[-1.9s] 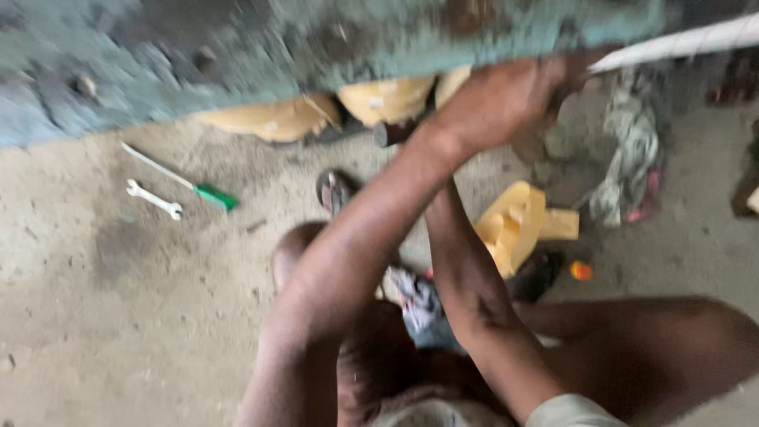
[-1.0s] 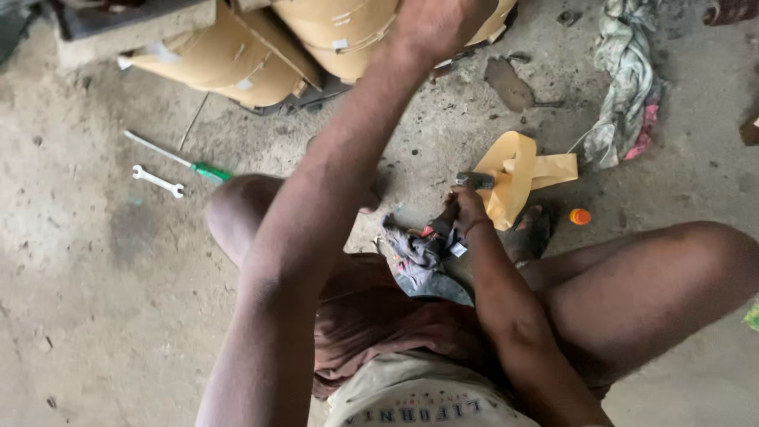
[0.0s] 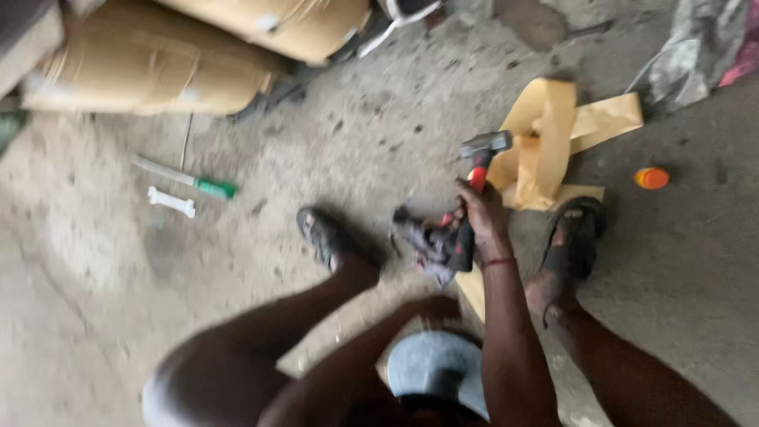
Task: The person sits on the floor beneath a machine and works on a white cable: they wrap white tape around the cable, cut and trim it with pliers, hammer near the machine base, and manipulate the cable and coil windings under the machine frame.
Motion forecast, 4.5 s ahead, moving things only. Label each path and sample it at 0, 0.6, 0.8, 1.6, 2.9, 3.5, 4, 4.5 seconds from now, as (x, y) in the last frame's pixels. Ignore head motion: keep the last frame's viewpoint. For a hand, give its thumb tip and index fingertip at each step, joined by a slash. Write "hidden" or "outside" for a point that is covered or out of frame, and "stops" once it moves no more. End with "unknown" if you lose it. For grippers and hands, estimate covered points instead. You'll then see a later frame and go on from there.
hammer with red and black handle: (474, 187) (404, 123) (391, 127) (378, 145) (419, 88) (420, 86) (485, 87) (467, 121)
left hand: (463, 309)/(461, 310) (338, 163)/(333, 145) (346, 232)/(347, 225) (342, 231)/(346, 225) (335, 228)/(338, 219) (328, 244)/(332, 239) (327, 236)/(331, 230) (330, 233)/(334, 228)
right hand: (448, 178)/(454, 183) (400, 90)/(396, 115) (399, 106)/(380, 119) (395, 116)/(365, 119) (446, 56)/(419, 79) (447, 47)/(419, 68) (513, 45)/(479, 59) (508, 83)/(465, 89)

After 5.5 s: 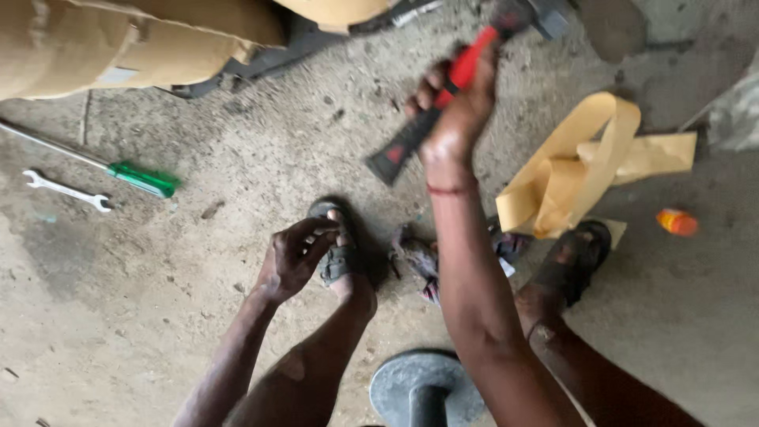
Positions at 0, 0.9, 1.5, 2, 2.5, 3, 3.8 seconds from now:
hammer with red and black handle: (458, 81) (378, 106) (418, 159) (370, 115) (386, 98) (445, 112) (223, 150)
left hand: (328, 236)/(331, 223) (319, 222)/(321, 215) (314, 233)/(319, 224) (314, 240)/(318, 229) (317, 240)/(321, 231) (317, 236)/(322, 224) (295, 222)/(303, 218)
right hand: (503, 60)/(458, 68) (379, 78)/(375, 95) (422, 114)/(409, 135) (411, 79)/(396, 102) (383, 52)/(389, 74) (462, 63)/(465, 86) (230, 112)/(240, 119)

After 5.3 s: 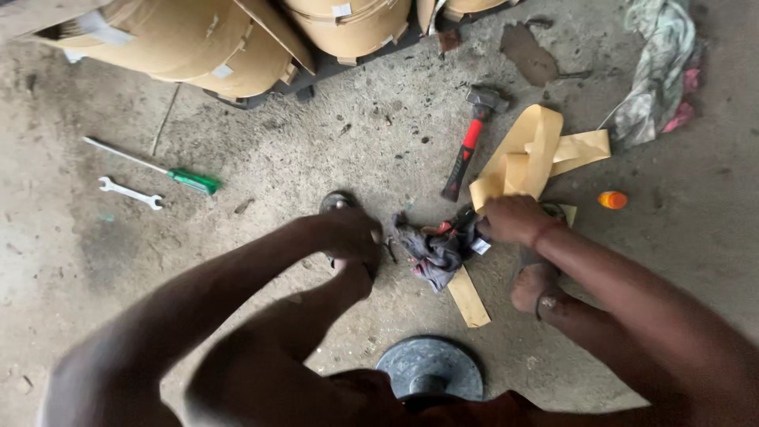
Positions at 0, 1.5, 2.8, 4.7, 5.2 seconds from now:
red-handled pliers: (454, 224) (708, 102) (687, 68) (657, 130) (623, 160)
dark grey-purple rag: (436, 251) (438, 234) (348, 176) (380, 135) (380, 135)
long tan paper strip: (528, 157) (528, 157) (593, 138) (577, 122) (577, 122)
left hand: (375, 258)/(376, 242) (437, 213)/(419, 204) (387, 115)/(395, 91) outside unknown
right hand: (476, 223)/(493, 215) (671, 101)/(690, 81) (620, 87)/(631, 82) (597, 181)/(576, 177) (586, 212)/(560, 209)

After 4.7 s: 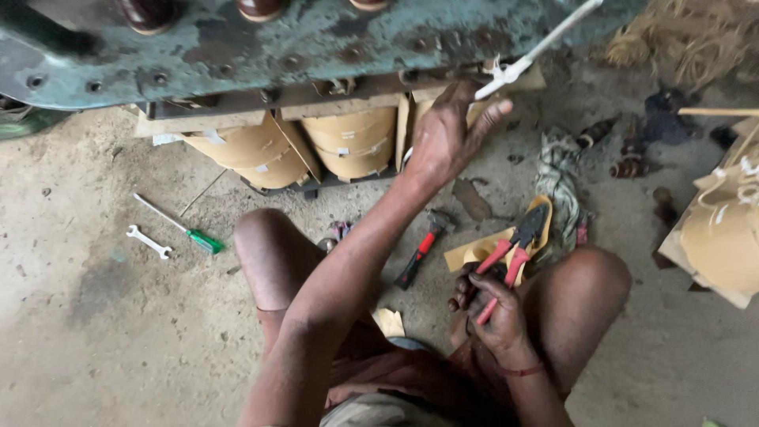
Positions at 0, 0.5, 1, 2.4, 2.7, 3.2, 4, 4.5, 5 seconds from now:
red-handled pliers: (512, 253) (496, 268) (510, 276) (615, 175) (630, 202) (659, 331) (633, 346) (644, 364) (636, 365)
white tape-wrapped cable: (498, 81) hidden hidden (416, 170) (410, 189) (421, 247) (405, 277) (418, 275) (413, 276)
right hand: (480, 278)/(469, 274) (472, 297)/(459, 294) (475, 302)/(470, 290) (638, 157)/(673, 114) (658, 183)/(694, 145) (674, 328)/(633, 279) (633, 343)/(582, 300) (641, 359)/(597, 319) (628, 353)/(582, 324)

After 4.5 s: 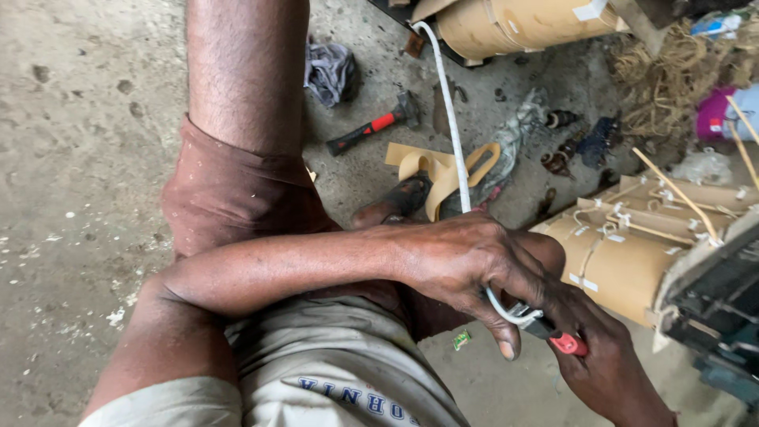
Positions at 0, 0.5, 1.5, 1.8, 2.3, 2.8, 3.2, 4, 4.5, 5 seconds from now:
red-handled pliers: (557, 337) (567, 342) (547, 309) (592, 323) (579, 322) (567, 321) (560, 323) (601, 271) (605, 263) (602, 257)
white tape-wrapped cable: (463, 184) (460, 182) (453, 179) (461, 182) (445, 197) (469, 181) (466, 171) (533, 146) stops
left hand: (501, 361)/(567, 329) (494, 363)/(577, 324) (493, 358)/(561, 321) (514, 364)/(584, 324) (484, 382)/(515, 326) (506, 349)/(566, 275) (506, 337)/(565, 274) (590, 273)/(653, 221) (580, 269)/(640, 218) (574, 276)/(626, 227)
right hand: (554, 331)/(546, 292) (559, 328)/(547, 296) (540, 322)/(532, 283) (566, 306)/(567, 301) (531, 347)/(508, 328) (541, 352)/(518, 326) (526, 331)/(523, 297) (584, 267)/(656, 265) (596, 250)/(683, 270) (580, 248)/(655, 252)

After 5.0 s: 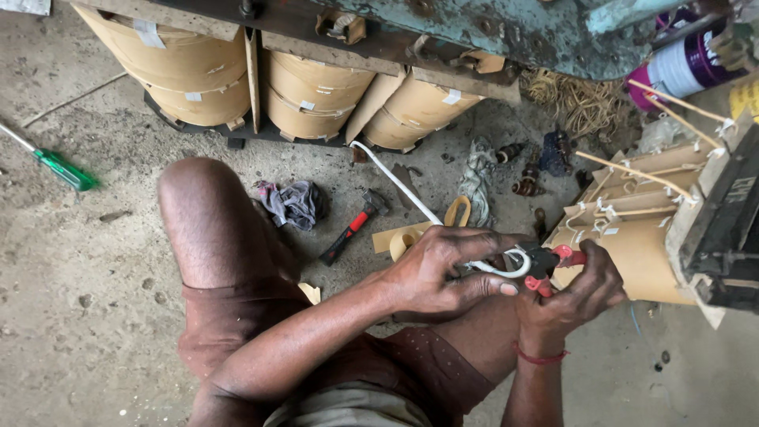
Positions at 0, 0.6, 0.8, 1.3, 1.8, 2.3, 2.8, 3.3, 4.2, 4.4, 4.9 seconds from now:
red-handled pliers: (550, 267) (543, 299) (554, 310) (558, 298) (491, 233) (449, 393) (488, 324) (466, 265) (446, 260) (443, 261) (467, 241)
white tape-wrapped cable: (429, 215) (423, 223) (428, 226) (431, 219) (415, 223) (510, 87) (466, 111) (494, 159) (479, 182) (486, 180) (494, 155)
left hand: (509, 297)/(527, 243) (525, 319)/(540, 277) (527, 331)/(541, 289) (533, 328)/(548, 281) (470, 327)/(485, 276) (505, 97)/(505, 97) (496, 74)/(488, 101) (493, 156)/(503, 157) (470, 172)/(487, 175) (469, 185)/(488, 174) (482, 174)/(492, 149)
right hand: (527, 267)/(591, 245) (519, 297)/(563, 259) (546, 300)/(558, 260) (555, 297)/(560, 248) (488, 250)/(472, 243) (482, 376)/(474, 359) (475, 351)/(443, 312) (454, 335)/(429, 268) (439, 347)/(390, 277) (433, 337)/(388, 279) (466, 319)/(419, 281)

